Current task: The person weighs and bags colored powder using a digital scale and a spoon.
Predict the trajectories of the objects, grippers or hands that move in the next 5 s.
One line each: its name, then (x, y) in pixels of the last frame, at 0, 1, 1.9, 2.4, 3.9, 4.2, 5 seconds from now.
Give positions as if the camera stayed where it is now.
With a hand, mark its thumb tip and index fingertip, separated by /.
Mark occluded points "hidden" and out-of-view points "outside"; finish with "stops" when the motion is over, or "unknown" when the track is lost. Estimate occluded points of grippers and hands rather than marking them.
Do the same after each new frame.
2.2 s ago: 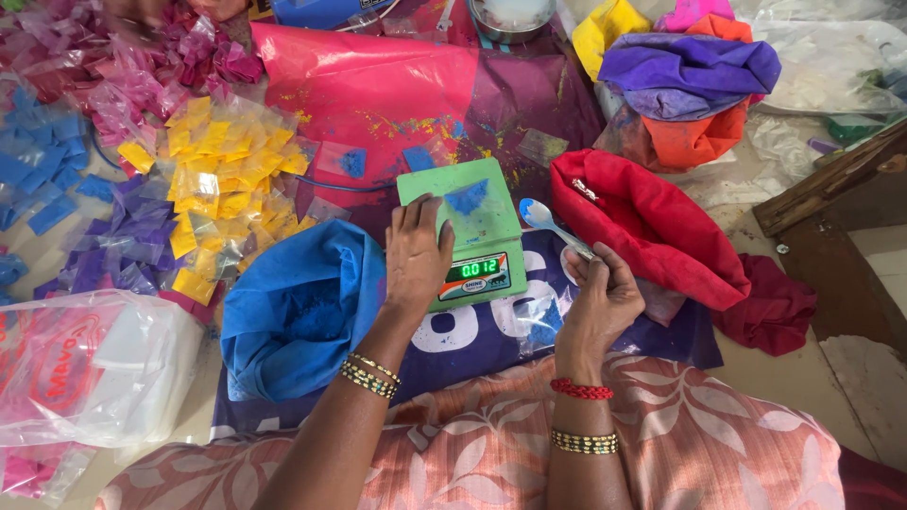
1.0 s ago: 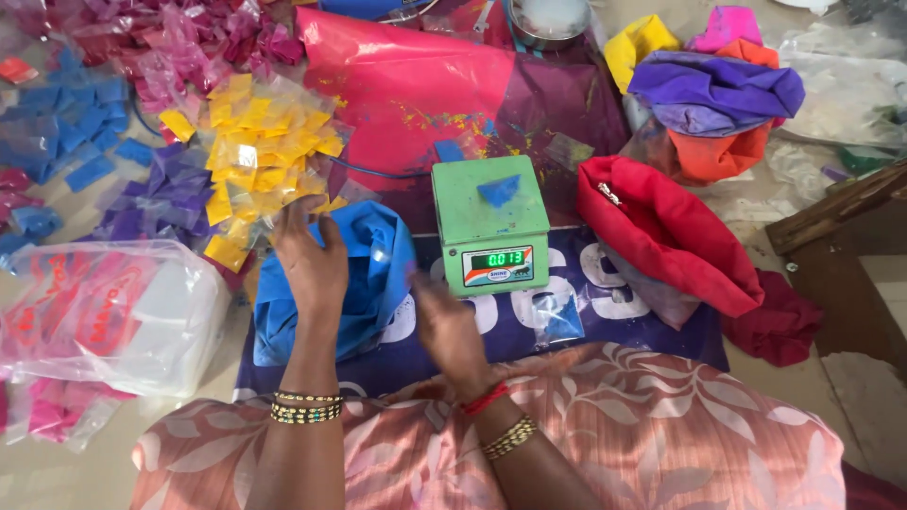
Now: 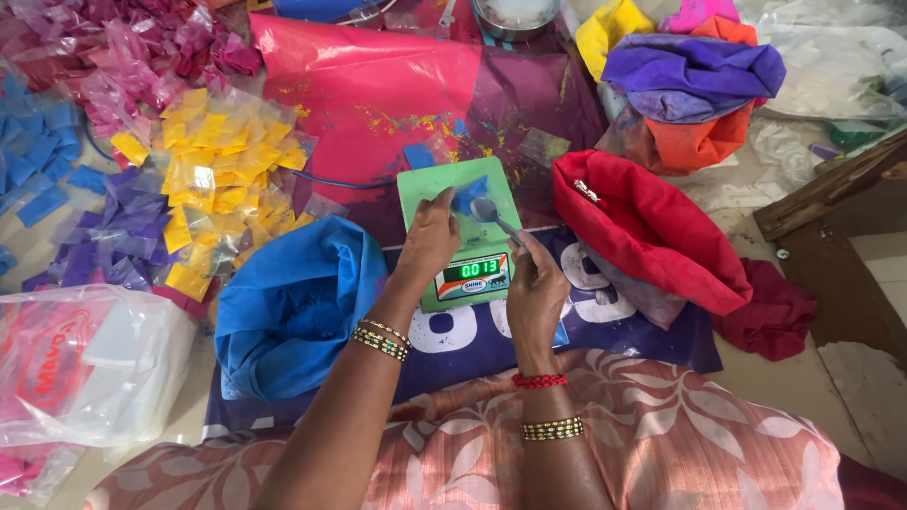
metal spoon: (505, 227) (523, 237) (573, 219) (569, 215) (633, 236) (629, 235) (438, 278)
small clear pouch of blue powder: (472, 197) (482, 203) (471, 177) (368, 135) stops
small clear pouch of blue powder: (560, 333) (560, 333) (560, 333) (560, 333) (526, 275) (462, 203) (470, 193)
left hand: (451, 217)/(450, 188) (455, 215)/(461, 188) (456, 163)/(457, 157) (354, 86)/(358, 58) (519, 265)/(519, 255) (452, 211)/(448, 200) (310, 304)/(301, 300)
right hand: (528, 253)/(523, 233) (552, 255)/(546, 241) (615, 246)/(611, 231) (614, 245)/(608, 233) (682, 262)/(673, 247) (678, 260)/(671, 246) (484, 292)/(480, 276)

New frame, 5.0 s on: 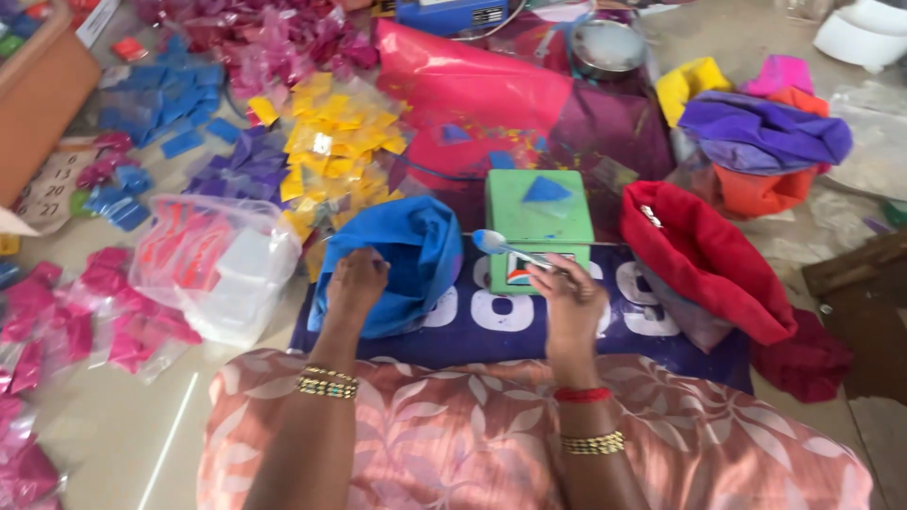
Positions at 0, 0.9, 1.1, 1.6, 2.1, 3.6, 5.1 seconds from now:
metal spoon: (516, 254) (420, 293) (423, 296) (417, 292) (412, 293) (414, 283) (414, 283)
translucent plastic bag with red print: (215, 266) (215, 266) (215, 266) (226, 265) (233, 271) (252, 254) (224, 260)
left hand: (387, 263)/(378, 259) (327, 224)/(330, 212) (231, 213)/(231, 212) (251, 280)/(255, 245) (252, 263)/(239, 238) (240, 240)/(243, 239) (445, 294)/(447, 292)
right hand: (552, 274)/(550, 260) (438, 307)/(434, 287) (439, 306)/(437, 288) (450, 316)/(445, 302) (457, 314)/(449, 305) (493, 322)/(483, 314) (505, 313)/(500, 304)

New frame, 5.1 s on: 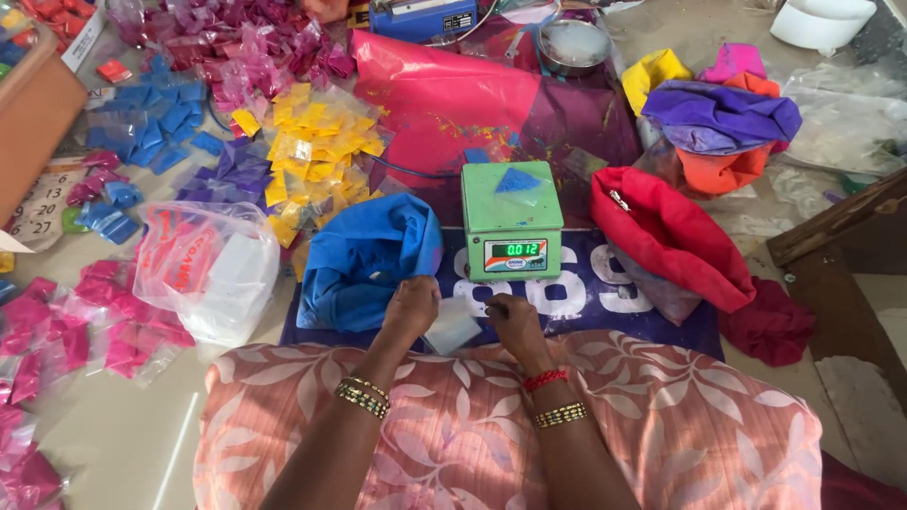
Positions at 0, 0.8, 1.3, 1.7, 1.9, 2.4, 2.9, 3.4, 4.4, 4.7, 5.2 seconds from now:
small clear pouch for blue powder: hidden (474, 304) (471, 296) (486, 314) (482, 307) (486, 311) (491, 311) (497, 310) (503, 309) (500, 321) hidden
left hand: (433, 295)/(435, 293) (451, 307)/(440, 288) (468, 293)/(463, 289) (450, 321)/(453, 307) (466, 321)/(459, 299) (474, 307)/(474, 310) (482, 316)/(470, 318) (490, 326)/(489, 313) (502, 313)/(485, 290) (494, 324)/(494, 308) (493, 334)/(504, 312)
right hand: (492, 308)/(487, 301) (496, 300)/(496, 288) (469, 308)/(481, 298) (493, 299)/(493, 288) (491, 300)/(499, 287) (490, 292)/(493, 282) (508, 307)/(507, 297) (512, 301)/(513, 296) (514, 318)/(518, 307) (507, 332)/(510, 326) (507, 348)/(498, 335)

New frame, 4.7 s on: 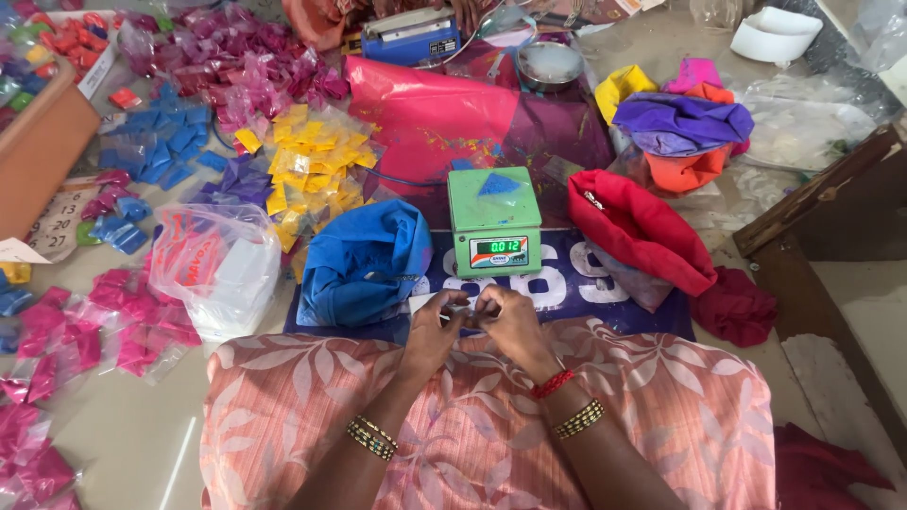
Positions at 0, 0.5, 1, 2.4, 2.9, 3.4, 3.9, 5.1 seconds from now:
metal spoon: (394, 279) (394, 279) (394, 279) (388, 281) (390, 264) (395, 276) (393, 273) (391, 253)
small clear pouch for blue powder: (469, 309) hidden hidden (345, 300) (350, 308) (332, 259) (334, 263) (371, 280)
left hand: (463, 311)/(463, 297) (462, 321)/(472, 300) (471, 340)/(485, 314) (323, 291)/(336, 271) (334, 299)/(333, 296) (310, 249)/(302, 235) (317, 253)/(324, 244) (357, 254)/(343, 221)
right hand: (475, 318)/(477, 313) (475, 333)/(467, 322) (483, 348)/(482, 338) (398, 285)/(399, 282) (406, 272)/(396, 261) (407, 282)/(398, 274) (412, 270)/(404, 269) (405, 247)/(398, 247)

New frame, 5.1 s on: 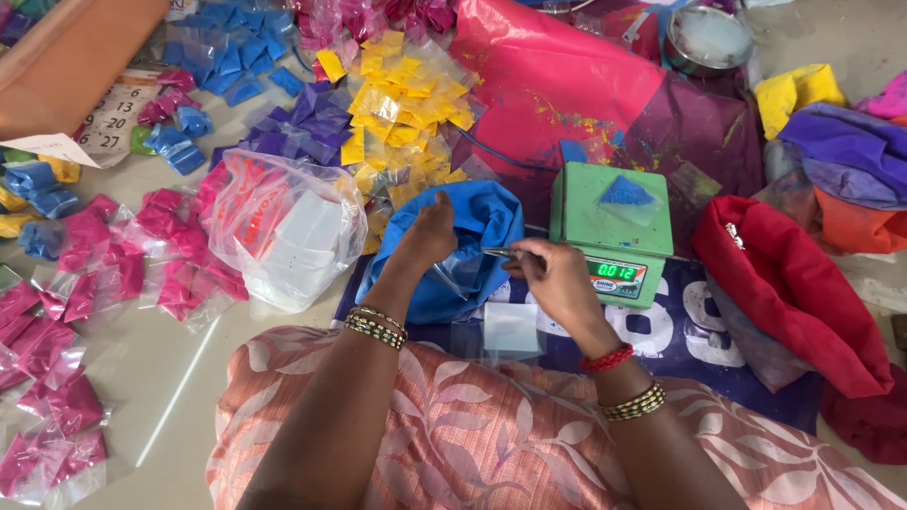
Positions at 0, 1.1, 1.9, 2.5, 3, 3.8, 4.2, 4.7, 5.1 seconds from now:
metal spoon: (496, 254) (495, 259) (509, 251) (479, 269) (479, 269) (479, 269) (479, 269) (502, 279) (499, 284)
small clear pouch of blue powder: (626, 195) (626, 195) (626, 195) (626, 195) (627, 178) (679, 171) (699, 158) (533, 145) (508, 125)
small clear pouch for blue powder: (456, 266) (454, 265) (456, 261) (465, 248) (493, 221) (634, 169) (622, 190) stops
left hand: (447, 235)/(437, 192) (449, 235)/(442, 194) (447, 233)/(438, 195) (448, 226)/(454, 208) (480, 217)/(491, 200) (618, 154)/(622, 136) (599, 218)/(602, 195) (495, 280)/(475, 262) (484, 273)/(468, 255)
right hand: (519, 254)/(509, 250) (524, 263)/(513, 255) (543, 258)/(532, 249) (578, 256)/(576, 235) (662, 198)/(654, 178) (696, 162)/(692, 153) (719, 146)/(716, 139) (548, 127)/(546, 132) (545, 112)/(538, 111)

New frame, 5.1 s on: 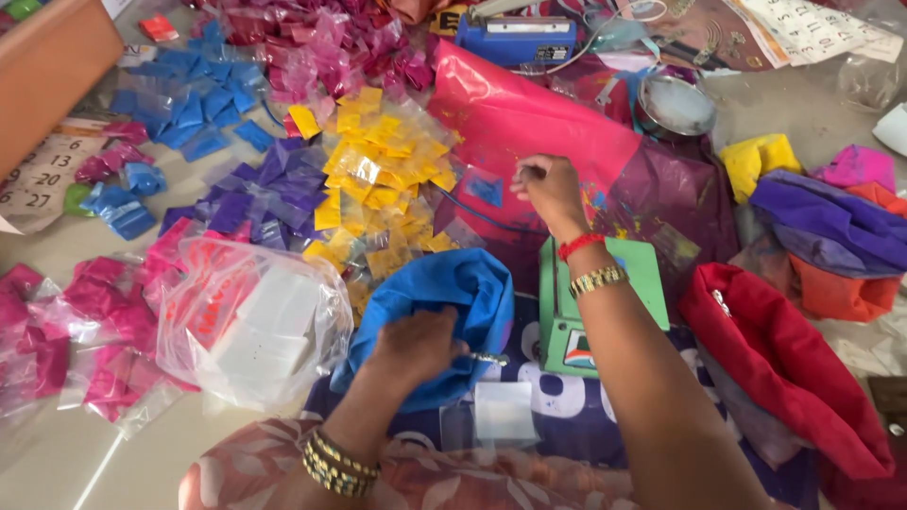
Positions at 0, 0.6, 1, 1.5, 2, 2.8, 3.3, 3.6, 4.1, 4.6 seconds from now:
metal spoon: (479, 357) (457, 341) (470, 353) (470, 353) (462, 345) (464, 348) (470, 335) hidden hidden hidden
small clear pouch for blue powder: (607, 264) (607, 264) (607, 264) (602, 260) (517, 171) (504, 163) stops
small empty clear pouch: hidden hidden hidden hidden hidden hidden (484, 378) (505, 376) (504, 353) (525, 371)
left hand: (464, 350)/(446, 328) (422, 326)/(416, 299) (433, 346)/(423, 343) (442, 375)/(437, 350) (460, 384)/(456, 350) (454, 382)/(441, 364) (461, 358)/(451, 334) (494, 364)/(494, 362) (480, 344)/(478, 345) (528, 394)/(524, 355)
right hand: (523, 173)/(516, 171) (490, 360)/(476, 340) (579, 358)/(575, 343) (613, 278)/(609, 251) (529, 156)/(527, 159) (492, 411)/(493, 378) (493, 391)/(488, 357) (528, 388)/(527, 357) (532, 384)/(527, 357) (527, 376)/(543, 364)

